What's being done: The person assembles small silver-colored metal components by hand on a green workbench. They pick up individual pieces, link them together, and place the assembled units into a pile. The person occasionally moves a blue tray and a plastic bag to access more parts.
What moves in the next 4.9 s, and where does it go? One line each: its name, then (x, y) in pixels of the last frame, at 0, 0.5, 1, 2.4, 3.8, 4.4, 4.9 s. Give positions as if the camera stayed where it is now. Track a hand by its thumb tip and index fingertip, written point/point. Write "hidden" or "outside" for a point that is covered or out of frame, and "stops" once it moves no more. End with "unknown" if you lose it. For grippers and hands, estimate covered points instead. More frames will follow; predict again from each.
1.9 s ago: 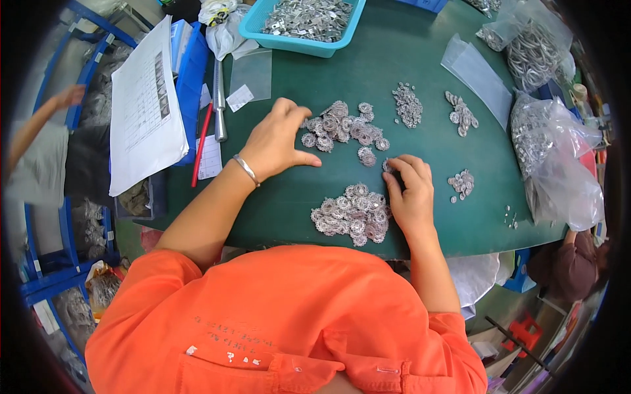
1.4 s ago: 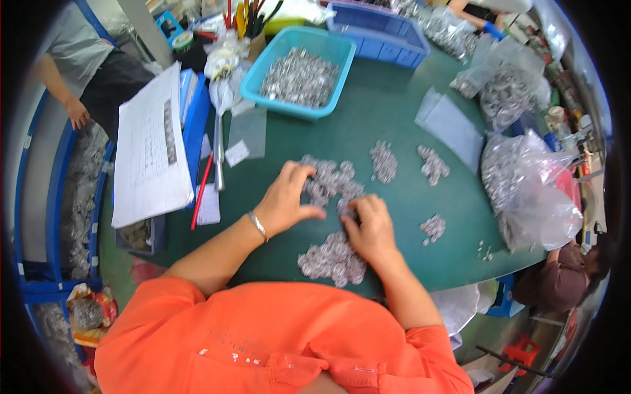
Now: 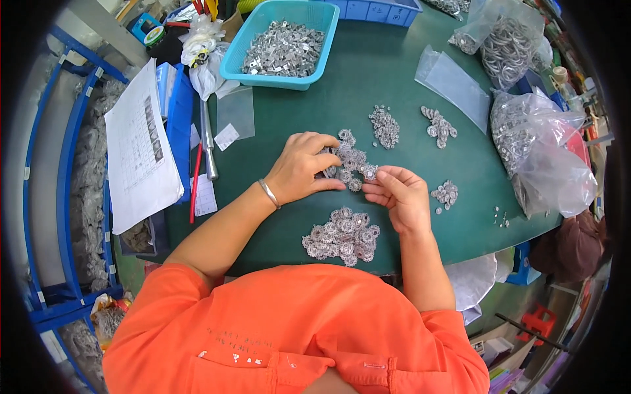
round silver filigree piece: (370, 172) (363, 183) (359, 189) hidden hidden hidden hidden
round silver filigree piece: hidden hidden hidden (356, 182) (356, 213) hidden hidden
left hand: (339, 183)/(336, 165) (349, 188)/(353, 171) (349, 197)/(351, 182) (328, 233)/(331, 227) (344, 211)/(349, 206) (327, 232)/(331, 228) (339, 196)/(338, 183)
right hand: (381, 170)/(375, 169) (373, 178)/(368, 176) (372, 189)/(362, 184) (363, 186)/(365, 178) (368, 206)/(361, 207) (352, 187)/(353, 177) (354, 189)/(352, 181)

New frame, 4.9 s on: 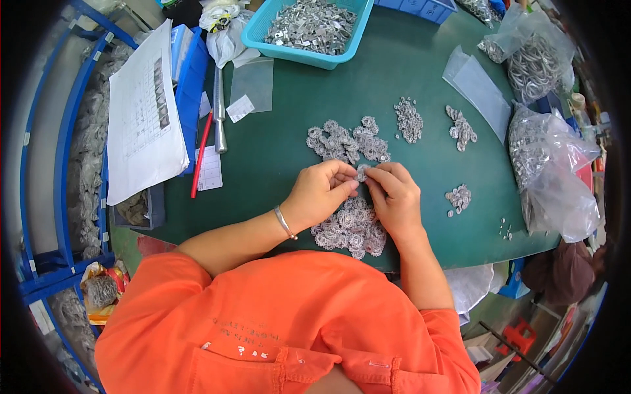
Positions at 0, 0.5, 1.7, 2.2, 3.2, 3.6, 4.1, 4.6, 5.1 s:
round silver filigree piece: hidden hidden (363, 172) (363, 172) (362, 192) stops
left hand: (353, 185)/(353, 171) (353, 192)/(356, 175) (351, 196)/(355, 187) (330, 228)/(333, 225) (351, 189)/(356, 182) (350, 191)/(353, 180) (350, 193)/(354, 185) stops
right hand: (370, 180)/(369, 172) (370, 187)/(369, 177) (373, 192)/(376, 184) (377, 192)/(377, 184) (372, 194)/(368, 183) (372, 196)/(369, 185) (371, 198)/(368, 187) (371, 197)/(369, 188) (375, 193)/(369, 196)

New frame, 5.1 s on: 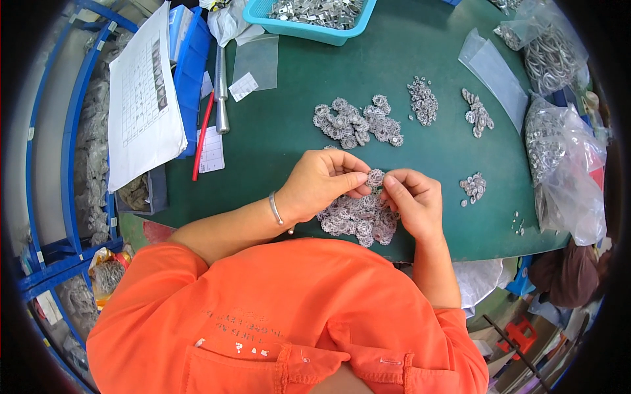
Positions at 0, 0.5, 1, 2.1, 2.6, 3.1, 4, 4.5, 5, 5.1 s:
round silver filigree piece: (376, 178) (374, 181) (376, 184) (392, 180) (392, 185) (370, 187) hidden hidden hidden hidden
round silver filigree piece: (330, 149) (330, 149) (330, 149) hidden (339, 156) (360, 175) (372, 186) (368, 188) (310, 159) (306, 157)
left hand: (364, 175)/(368, 172) (362, 174)/(367, 172) (368, 183)/(372, 178) (332, 168)/(335, 157) (334, 161)/(340, 150) (350, 171)/(360, 164) (358, 178)/(365, 175) (361, 191)/(365, 180) (313, 158)/(313, 151) (313, 159)/(312, 150)
right hand: (386, 177)/(379, 180) (383, 177)/(377, 171) (380, 186)/(377, 184) (393, 193)/(417, 166) (395, 197)/(417, 170) (380, 189)/(380, 177) (384, 178)/(375, 183) (371, 189)/(369, 189) (274, 113)/(264, 106) (244, 123)/(234, 115)

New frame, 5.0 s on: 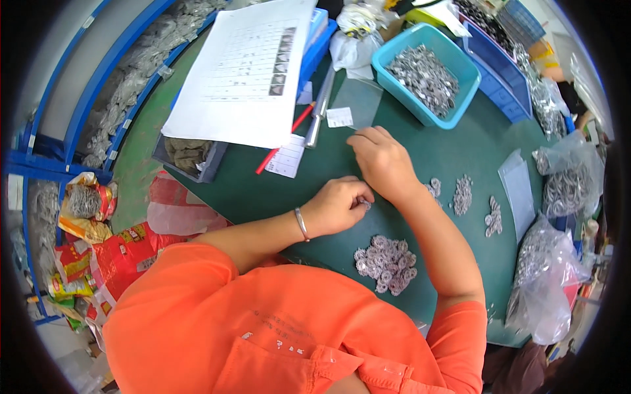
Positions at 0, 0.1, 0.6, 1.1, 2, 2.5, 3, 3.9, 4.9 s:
round silver filigree piece: (366, 205) (363, 201) hidden hidden (360, 205) (338, 160) (426, 233) (420, 232) (421, 232)
thin metal pick tool: hidden hidden hidden hidden hidden (468, 215) (445, 257) (427, 239) (426, 238)
left hand: (367, 205)/(370, 199) (366, 206)/(370, 198) (366, 209)/(368, 204) (363, 208)/(365, 201) (356, 201)/(358, 196) (337, 161)/(339, 155) (420, 236)/(429, 228) (415, 236)/(421, 227) (417, 236)/(420, 229)
right hand: (358, 154)/(354, 144) (327, 148)/(324, 137) (300, 132)/(300, 130) (297, 138)/(301, 136) (285, 133)/(288, 132) (468, 211)/(475, 204) (448, 264)/(449, 259) (429, 243)/(431, 244) (430, 244)/(431, 243)

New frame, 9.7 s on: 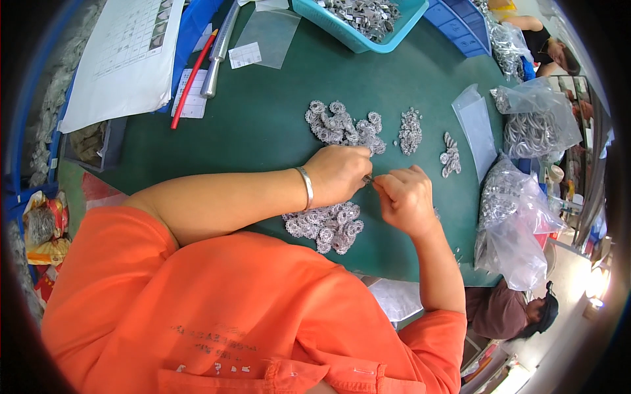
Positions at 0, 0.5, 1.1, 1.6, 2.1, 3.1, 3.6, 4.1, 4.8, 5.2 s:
round silver filigree piece: (367, 179) (367, 178) (363, 179) (350, 173) (346, 170) (356, 174) (362, 173) (367, 178) stops
thin metal pick tool: (373, 180) (372, 181) (371, 182) (361, 174) (355, 172) (363, 177) (369, 176) stops
left hand: (361, 182)/(364, 175) (361, 182)/(365, 175) (360, 182)/(362, 176) (354, 181)/(357, 172) (349, 178)/(354, 170) (355, 180)/(358, 172) (359, 180)/(361, 173) stops
right hand: (380, 187)/(382, 190) (383, 192)/(383, 192) (383, 192)/(383, 191) (370, 192)/(368, 185) (365, 189)/(362, 181) (372, 189)/(374, 187) (378, 185)/(378, 186) (383, 190)/(383, 191) stops

